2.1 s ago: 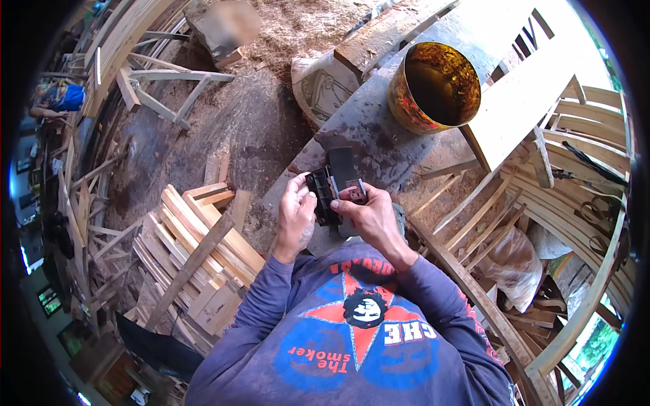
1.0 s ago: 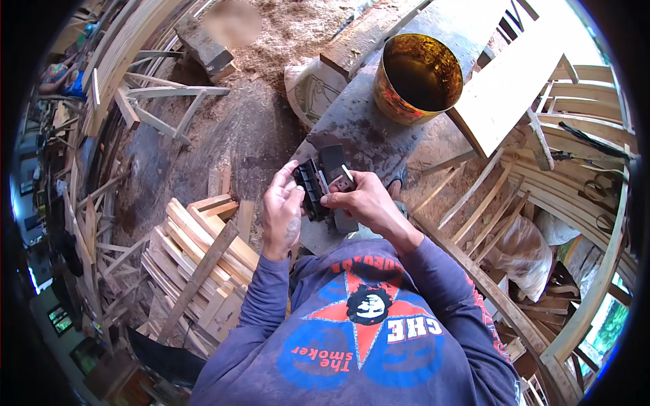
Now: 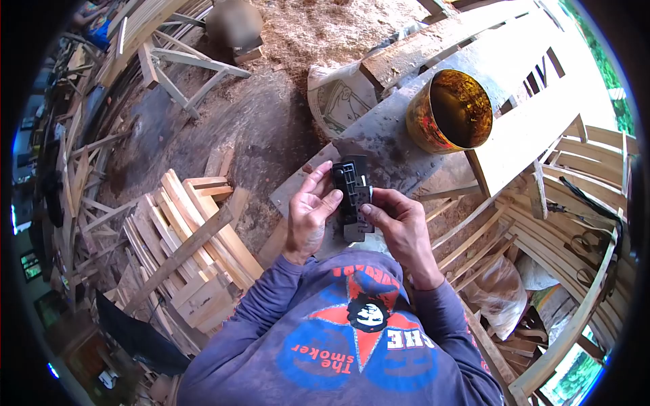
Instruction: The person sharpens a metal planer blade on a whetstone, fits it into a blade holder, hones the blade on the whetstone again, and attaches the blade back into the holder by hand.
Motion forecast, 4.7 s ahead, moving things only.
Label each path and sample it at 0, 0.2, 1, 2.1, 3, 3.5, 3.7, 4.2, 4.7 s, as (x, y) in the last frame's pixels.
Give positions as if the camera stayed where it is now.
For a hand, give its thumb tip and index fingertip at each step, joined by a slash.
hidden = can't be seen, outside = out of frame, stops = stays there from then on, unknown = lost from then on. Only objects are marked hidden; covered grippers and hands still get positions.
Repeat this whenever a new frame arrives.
black plastic blade holder: (348, 193) (349, 195) (351, 197) (347, 204) (351, 201) (353, 208) (355, 211) (345, 211) (356, 221)
metal planer blade: (363, 196) (358, 200) (355, 200) (356, 205) (359, 202) (360, 210) (364, 212) (350, 212) hidden
left hand: (337, 191)/(329, 162) (341, 193)/(335, 164) (341, 195)/(333, 164) (331, 195)/(342, 171) (337, 191)/(349, 167) (334, 191)/(353, 171) (340, 195)/(355, 173) stops
right hand: (363, 208)/(361, 194) (362, 205)/(361, 192) (355, 205)/(372, 173) (370, 231)/(362, 209) (359, 223)/(351, 233) (356, 229)/(350, 237) (361, 221)/(355, 240) (376, 208)/(368, 179) (372, 194)/(368, 207)

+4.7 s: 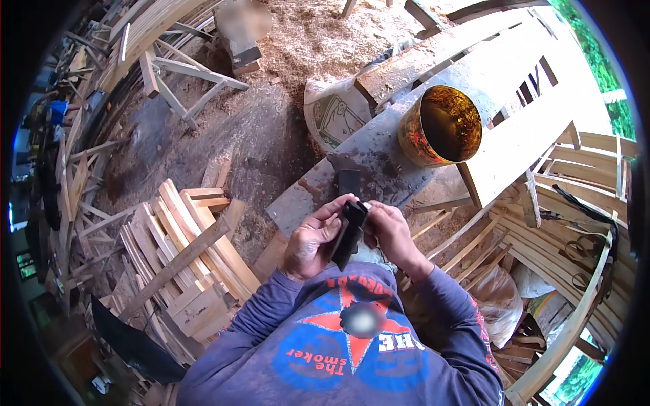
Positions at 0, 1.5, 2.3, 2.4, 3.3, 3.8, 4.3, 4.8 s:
black plastic blade holder: (348, 233) (346, 226) (346, 231) (352, 228) (337, 240) (336, 233) (327, 193) (332, 202)
left hand: (333, 216)/(347, 193) (336, 210)/(348, 190) (328, 216)/(347, 194) (333, 220)/(351, 191) (330, 239)/(339, 217) (334, 229)/(348, 200) (305, 185)/(328, 178) (311, 191)/(340, 186)
right hand: (364, 208)/(361, 220) (383, 215)/(377, 214) (363, 210)/(359, 210) (369, 207)/(364, 207) (357, 216)/(350, 227) (344, 234)/(342, 218) (341, 228)/(340, 213) (343, 233)/(343, 220)

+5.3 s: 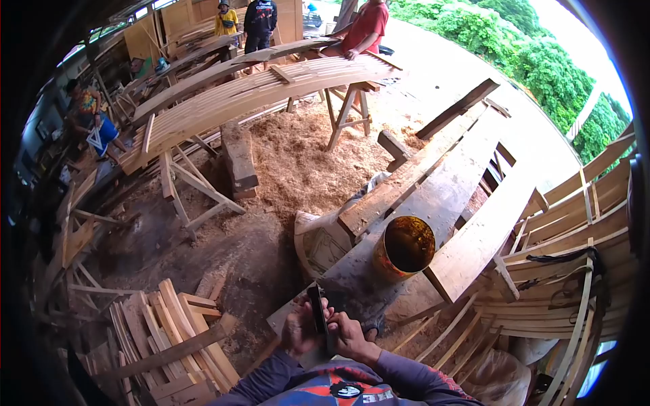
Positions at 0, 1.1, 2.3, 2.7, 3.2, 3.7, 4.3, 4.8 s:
black plastic blade holder: (317, 309) (406, 266) (421, 243) (339, 299) (330, 302) (326, 303) (334, 314) (336, 317)
left hand: (302, 303)/(318, 295) (305, 306)/(315, 300) (294, 336)/(299, 329) (308, 348)/(308, 342) (319, 328)/(315, 322) (317, 307)/(314, 284) (327, 322)/(328, 304) (330, 320)/(336, 306)
right hand: (327, 324)/(329, 323) (409, 260)/(402, 254) (423, 226)/(414, 233) (332, 308)/(338, 285) (329, 306)/(336, 284) (335, 313)/(332, 292) (338, 325)/(343, 305) (339, 325)/(344, 307)

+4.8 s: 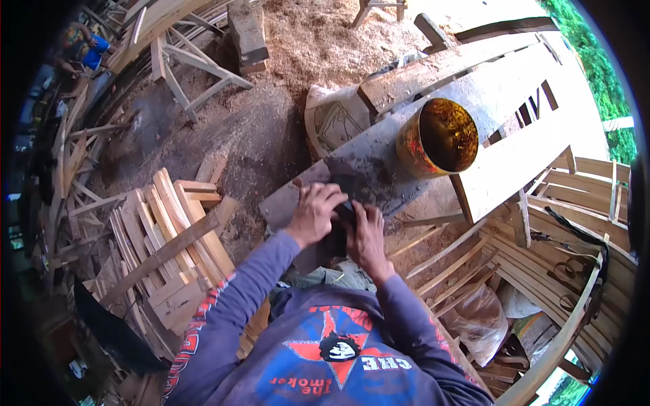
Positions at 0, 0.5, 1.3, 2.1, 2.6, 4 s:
black plastic blade holder: (343, 210) (348, 180) (352, 202) (365, 308) (379, 313) (392, 308)
metal planer blade: (346, 205) (351, 173) (356, 198) (371, 308) (386, 311) (399, 305)
left hand: (335, 213)/(345, 197) (338, 183)/(348, 167) (335, 205)/(347, 187) (369, 308)/(363, 300) (382, 321)/(377, 314) (383, 320)/(389, 310)
right hand: (345, 221)/(355, 198) (351, 198)/(359, 176) (351, 215)/(362, 193) (376, 304)/(397, 253) (396, 294)/(393, 289) (402, 279)/(387, 284)

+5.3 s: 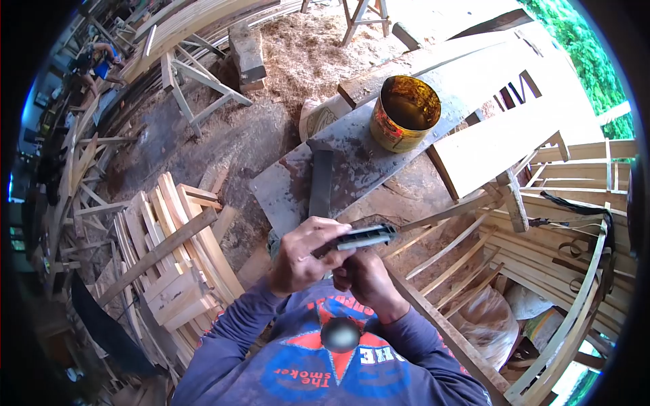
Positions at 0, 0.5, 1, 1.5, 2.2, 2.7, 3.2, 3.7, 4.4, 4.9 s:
black plastic blade holder: (357, 240) (346, 217) (345, 209) (341, 208) (350, 214) (355, 220) (341, 240) (345, 266) (329, 248) (331, 198)
metal planer blade: (363, 242) (352, 214) hidden hidden hidden hidden hidden hidden hidden (328, 189)
left hand: (349, 254)/(348, 227) (340, 231)/(338, 214) (308, 213)/(312, 193) (327, 202)/(348, 193) (331, 207)/(351, 199) (341, 209)/(359, 202) (332, 223)/(360, 226) (330, 244)/(350, 227) (318, 230)/(338, 234) (322, 208)/(317, 192)
right hand: (345, 241)/(338, 258) (348, 225)/(351, 228) (356, 220)/(350, 220) (365, 226)/(353, 230) (367, 227)/(356, 236) (374, 229)/(355, 234) (367, 224)/(372, 204) (354, 241)/(360, 235) (336, 246)/(334, 221) (342, 190)/(350, 193)

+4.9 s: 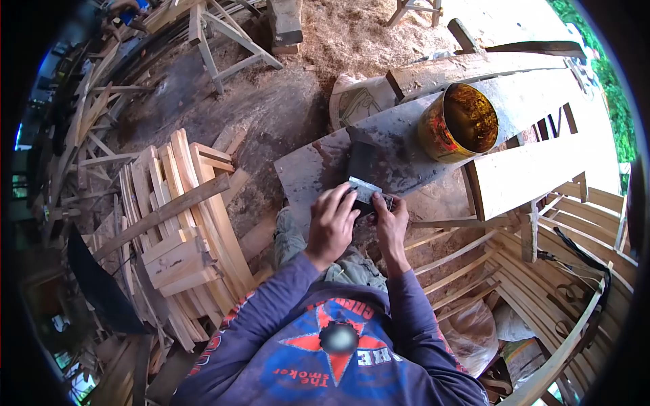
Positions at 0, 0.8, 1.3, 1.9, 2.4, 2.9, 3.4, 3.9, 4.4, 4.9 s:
black plastic blade holder: (366, 200) (354, 190) (358, 178) (358, 179) (357, 180) (359, 158) (359, 155) (354, 194) (358, 169) (351, 163)
metal planer blade: (365, 190) (357, 181) (362, 169) (361, 169) (361, 170) (363, 149) (362, 146) (359, 183) (361, 160) (354, 153)
left hand: (356, 211)/(354, 194) (344, 197)/(355, 178) (351, 183)/(359, 171) (349, 183)/(358, 172) (350, 185)/(357, 172) (349, 165)/(356, 155) (352, 161)/(360, 152) (347, 199)/(354, 185) (350, 177)/(356, 164) (344, 170)/(351, 158)
right hand: (378, 192)/(384, 195) (356, 208)/(360, 185) (363, 197)/(364, 175) (365, 196)/(365, 175) (363, 194)/(364, 174) (366, 175)/(367, 156) (367, 172)/(367, 151) (363, 209)/(363, 188) (367, 187)/(366, 165) (361, 180)/(358, 159)

